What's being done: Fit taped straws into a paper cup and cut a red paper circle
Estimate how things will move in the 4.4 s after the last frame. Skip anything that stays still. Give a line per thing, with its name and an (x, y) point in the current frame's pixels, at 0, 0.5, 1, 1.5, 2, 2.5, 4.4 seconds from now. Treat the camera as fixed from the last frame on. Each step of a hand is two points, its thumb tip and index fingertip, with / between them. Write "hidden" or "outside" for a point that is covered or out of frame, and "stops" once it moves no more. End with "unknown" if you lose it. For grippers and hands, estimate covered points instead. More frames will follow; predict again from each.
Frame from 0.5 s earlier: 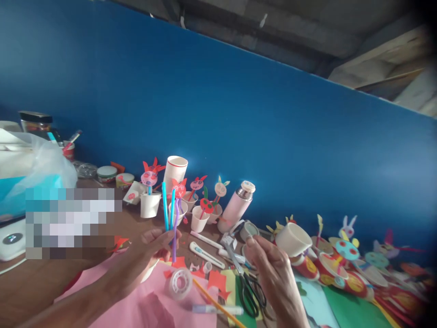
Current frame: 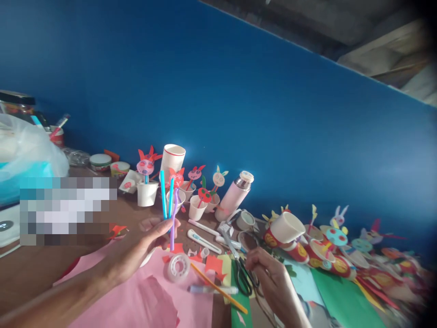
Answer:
left hand: (174, 220)/(176, 225) (172, 217)/(173, 219) (173, 216)/(174, 216) (174, 219)/(175, 221) (172, 220)/(174, 224) stops
right hand: (252, 261)/(246, 271) (253, 270)/(247, 277) (269, 257)/(264, 278) (238, 257)/(231, 264) (235, 256)/(230, 282) (259, 261)/(256, 284) (249, 246)/(244, 239)

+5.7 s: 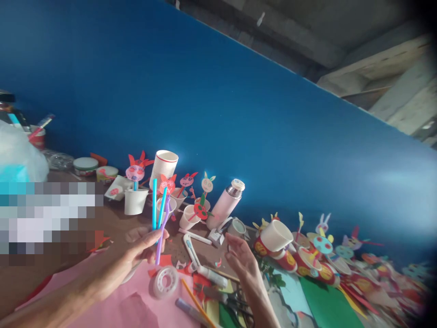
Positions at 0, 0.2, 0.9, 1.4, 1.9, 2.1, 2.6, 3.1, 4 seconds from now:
bundle of blue and purple straws: (159, 225) (158, 225) (156, 221) (155, 222) (158, 224) (158, 225) (166, 238) (170, 237) (173, 243)
slim white pen: (199, 238) (199, 238) (195, 237) (197, 241) (206, 252) stops
left hand: (163, 230)/(166, 237) (162, 230)/(166, 237) (160, 226)/(164, 234) (160, 226)/(164, 236) (162, 229)/(165, 236) (162, 231)/(165, 236) (172, 244)/(173, 263) (172, 248)/(177, 266) (175, 257)/(179, 272)
right hand: (229, 251)/(229, 241) (231, 248)/(224, 256) (207, 236)/(204, 243) (209, 244)/(205, 241) (225, 259)/(221, 262) (222, 260)/(217, 260) (192, 241)/(185, 248) (176, 240)/(176, 248) (177, 239)/(175, 247)

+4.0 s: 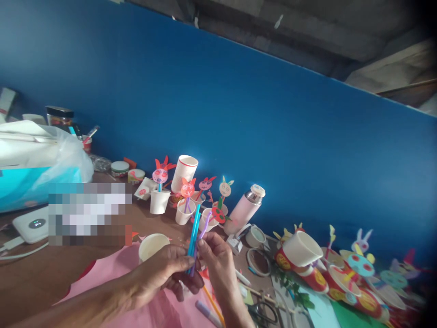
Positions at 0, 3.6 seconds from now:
right hand: (200, 239)/(198, 247) (244, 226)/(231, 222)

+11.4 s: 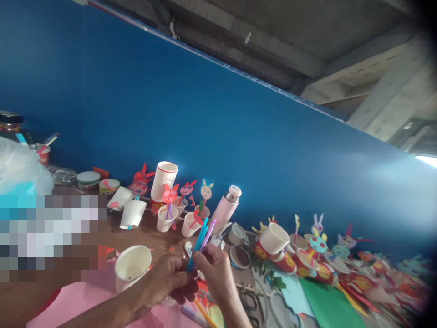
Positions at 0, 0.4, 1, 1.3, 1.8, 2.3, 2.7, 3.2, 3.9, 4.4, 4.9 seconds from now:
bundle of blue and purple straws: (199, 245) (200, 246) (201, 247) (201, 250) (200, 248) (202, 254) (204, 259) (217, 234) (192, 226) (179, 221) (178, 278)
left hand: (200, 273)/(198, 279) (199, 276)/(196, 283) (198, 277)/(199, 279) (191, 261)/(198, 270) (199, 273)/(198, 282) (194, 283)/(195, 295) (192, 288)/(193, 306) (193, 242)/(198, 236) (188, 217)/(192, 214) (175, 207)/(179, 210) (190, 259)/(188, 278)
right hand: (195, 253)/(196, 262) (193, 253)/(193, 262) (196, 251)/(196, 262) (198, 250)/(197, 261) (193, 254)/(194, 265) (195, 257)/(193, 265) (197, 261)/(199, 274) (215, 229)/(212, 243) (195, 224)/(181, 224) (175, 238)/(172, 232) (205, 258)/(198, 265)

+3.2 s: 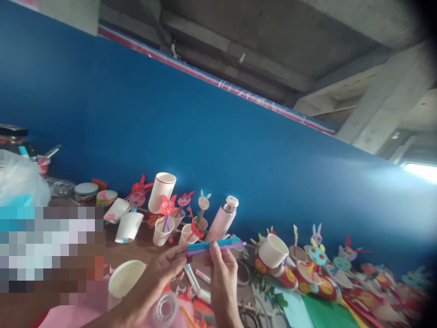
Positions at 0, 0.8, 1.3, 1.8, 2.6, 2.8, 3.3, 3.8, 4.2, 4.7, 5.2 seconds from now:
bundle of blue and purple straws: (214, 246) (189, 238) (176, 233) (175, 294) (176, 310) (174, 312) (172, 320) (170, 322) outside (168, 319) (168, 321)
left hand: (190, 255)/(195, 248) (185, 229)/(189, 225) (172, 219)/(177, 222) (187, 272)/(184, 293) (184, 297)/(186, 313) (184, 300)/(185, 315) (188, 301)/(191, 322) (187, 297)/(184, 322) (189, 305)/(188, 325) (193, 287)/(198, 304) (194, 282)/(199, 296)
right hand: (212, 241)/(210, 255) (192, 236)/(179, 236) (172, 251)/(169, 245) (202, 272)/(195, 279) (185, 288)/(175, 282) (185, 288)/(175, 282) (185, 288)/(171, 299) (188, 280)/(179, 275) (186, 293)/(177, 295) (193, 277)/(190, 279) (193, 275)/(189, 277)

